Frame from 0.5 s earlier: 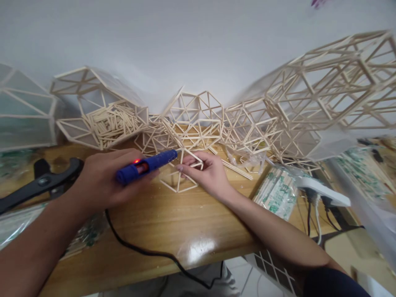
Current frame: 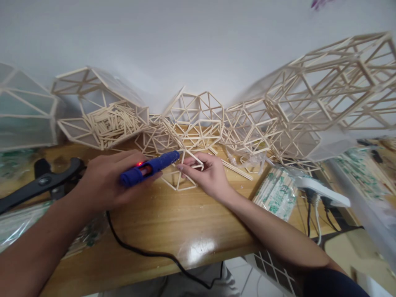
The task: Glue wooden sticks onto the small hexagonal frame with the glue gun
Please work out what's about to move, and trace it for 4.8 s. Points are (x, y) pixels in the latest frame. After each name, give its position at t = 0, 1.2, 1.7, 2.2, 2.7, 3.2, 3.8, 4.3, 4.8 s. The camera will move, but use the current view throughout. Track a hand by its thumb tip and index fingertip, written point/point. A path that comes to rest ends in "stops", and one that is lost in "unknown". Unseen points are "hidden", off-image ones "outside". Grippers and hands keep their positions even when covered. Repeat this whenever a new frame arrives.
blue hot glue gun: (148, 168) (149, 170) (142, 165) (134, 160) (146, 167) (149, 174) (151, 177) (150, 178) (145, 179)
right hand: (175, 169)/(181, 168) (178, 166)/(181, 168) (177, 166)/(183, 163) (178, 169)/(183, 161) (178, 169)/(182, 159) (178, 167)/(189, 160) stops

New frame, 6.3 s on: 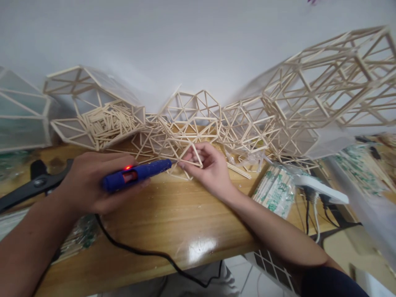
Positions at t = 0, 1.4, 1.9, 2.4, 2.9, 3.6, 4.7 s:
blue hot glue gun: (136, 174) (140, 175) (137, 174) (143, 180) (144, 177) (105, 142) (108, 147)
small hexagonal wooden stick frame: (179, 161) (182, 157) (177, 161) (179, 160) (177, 160) (174, 161) (164, 166)
left hand: (146, 177)/(134, 178) (145, 179)/(140, 177) (142, 178)/(138, 176) (145, 183)/(142, 179) (142, 181)/(137, 182) (133, 148)/(124, 151) (144, 158)/(136, 157)
right hand: (179, 164)/(188, 154) (180, 158)/(194, 159) (175, 163)/(183, 163) (179, 161)/(185, 162) (179, 163)/(184, 165) (179, 163)/(184, 162) (173, 180)/(171, 173)

